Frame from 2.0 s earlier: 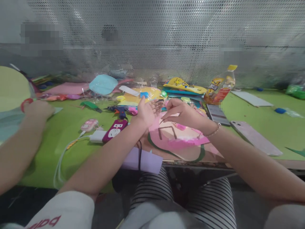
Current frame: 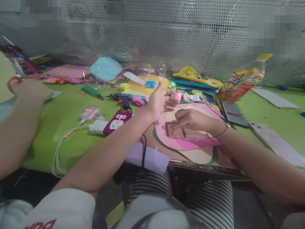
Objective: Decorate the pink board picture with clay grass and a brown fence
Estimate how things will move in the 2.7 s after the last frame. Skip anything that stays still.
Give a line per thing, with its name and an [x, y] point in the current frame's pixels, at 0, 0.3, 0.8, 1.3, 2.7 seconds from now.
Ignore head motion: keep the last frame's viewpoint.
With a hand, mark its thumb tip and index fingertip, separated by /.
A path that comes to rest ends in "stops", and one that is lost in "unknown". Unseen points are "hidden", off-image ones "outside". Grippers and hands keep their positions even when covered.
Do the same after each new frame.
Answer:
left hand: [161, 80]/[179, 92] [177, 104]/[175, 112] [173, 122]/[161, 122] [163, 125]/[158, 126] [173, 122]/[161, 125]
right hand: [175, 128]/[170, 132] [175, 129]/[171, 133] [178, 130]/[178, 131] [170, 135]/[170, 135] [178, 137]/[178, 139]

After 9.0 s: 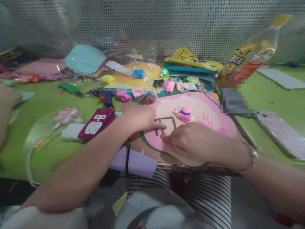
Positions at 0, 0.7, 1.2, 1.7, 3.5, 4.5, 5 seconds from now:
left hand: [167, 128]/[148, 126] [167, 126]/[148, 125] [167, 128]/[149, 126] [166, 129]/[149, 126] [162, 124]/[148, 124] [163, 130]/[149, 123] [164, 133]/[150, 122]

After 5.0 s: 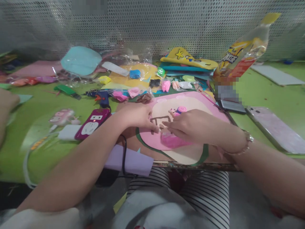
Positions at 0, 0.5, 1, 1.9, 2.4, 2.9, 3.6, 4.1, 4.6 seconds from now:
left hand: [160, 132]/[146, 122] [160, 133]/[146, 122] [160, 133]/[146, 123] [159, 118]/[148, 121] [158, 117]/[148, 123] [158, 117]/[147, 122] [162, 130]/[146, 123] [166, 127]/[145, 125] [161, 118]/[146, 122]
right hand: [172, 129]/[171, 130] [170, 131]/[168, 133] [171, 134]/[172, 135] [171, 134]/[167, 136] [167, 138]/[162, 130] [166, 137]/[166, 134] [169, 135]/[169, 132] [171, 136]/[174, 135] [169, 131]/[167, 130]

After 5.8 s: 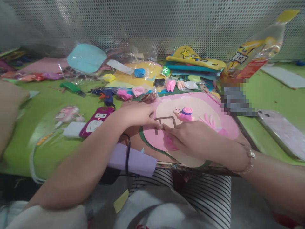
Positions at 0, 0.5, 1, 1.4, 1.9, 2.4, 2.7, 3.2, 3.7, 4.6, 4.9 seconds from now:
left hand: [162, 128]/[148, 121] [167, 132]/[149, 123] [166, 129]/[149, 122] [160, 114]/[151, 117] [157, 113]/[149, 118] [156, 114]/[150, 118] [160, 115]/[150, 119] [160, 116]/[150, 119] [163, 128]/[149, 120] [163, 126]/[149, 118] [165, 133]/[151, 122]
right hand: [170, 137]/[168, 133] [172, 138]/[172, 136] [173, 136]/[173, 137] [169, 126]/[167, 123] [166, 126]/[165, 125] [167, 127]/[166, 125] [167, 138]/[161, 133] [170, 137]/[164, 133] [173, 132]/[169, 132] [173, 130]/[170, 134] [172, 133]/[171, 137]

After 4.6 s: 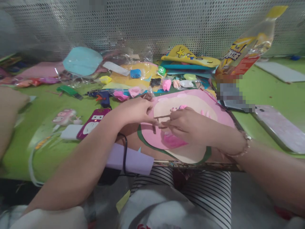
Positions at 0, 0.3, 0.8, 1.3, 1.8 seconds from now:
left hand: [160, 126]/[146, 118] [162, 132]/[149, 121] [163, 127]/[149, 122] [151, 125]/[159, 132] [150, 130]/[159, 134]
right hand: [169, 128]/[167, 133] [168, 132]/[168, 136] [172, 131]/[173, 135] [171, 139]/[176, 140] [170, 137]/[168, 131]

